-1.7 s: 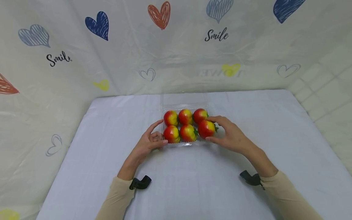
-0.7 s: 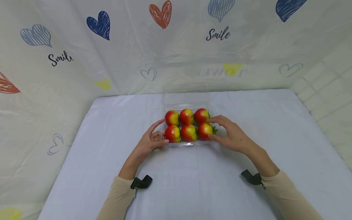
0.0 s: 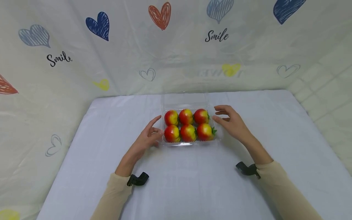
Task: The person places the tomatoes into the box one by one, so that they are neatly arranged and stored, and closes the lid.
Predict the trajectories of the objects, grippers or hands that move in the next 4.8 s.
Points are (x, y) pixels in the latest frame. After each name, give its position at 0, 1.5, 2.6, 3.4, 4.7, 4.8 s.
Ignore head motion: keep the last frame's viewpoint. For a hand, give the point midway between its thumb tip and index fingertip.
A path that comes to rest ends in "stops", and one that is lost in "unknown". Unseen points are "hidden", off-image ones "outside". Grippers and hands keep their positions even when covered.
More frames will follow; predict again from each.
left hand: (166, 125) (167, 108) (166, 106) (162, 78) stops
right hand: (219, 112) (216, 103) (216, 103) (217, 103) (220, 98) (221, 95)

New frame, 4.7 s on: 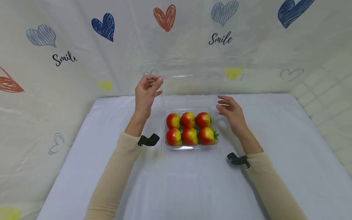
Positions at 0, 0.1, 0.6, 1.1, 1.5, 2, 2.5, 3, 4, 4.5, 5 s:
clear plastic clamshell box: (190, 125) (190, 125) (190, 126) (191, 124) (192, 121) (193, 117) stops
left hand: (164, 79) (164, 79) (164, 83) (164, 85) (164, 87) (166, 94) (168, 105) (169, 110) (171, 120) (171, 124) (172, 126)
right hand: (222, 100) (224, 98) (228, 85) (230, 84) (231, 86) (231, 91) (233, 100) (232, 105) (230, 121) (228, 125) (227, 126)

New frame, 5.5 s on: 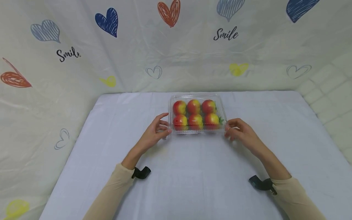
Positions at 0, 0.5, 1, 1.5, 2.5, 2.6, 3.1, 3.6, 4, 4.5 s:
right hand: (231, 126) (231, 132) (231, 132) (231, 133) (231, 128) (232, 125) (230, 115) stops

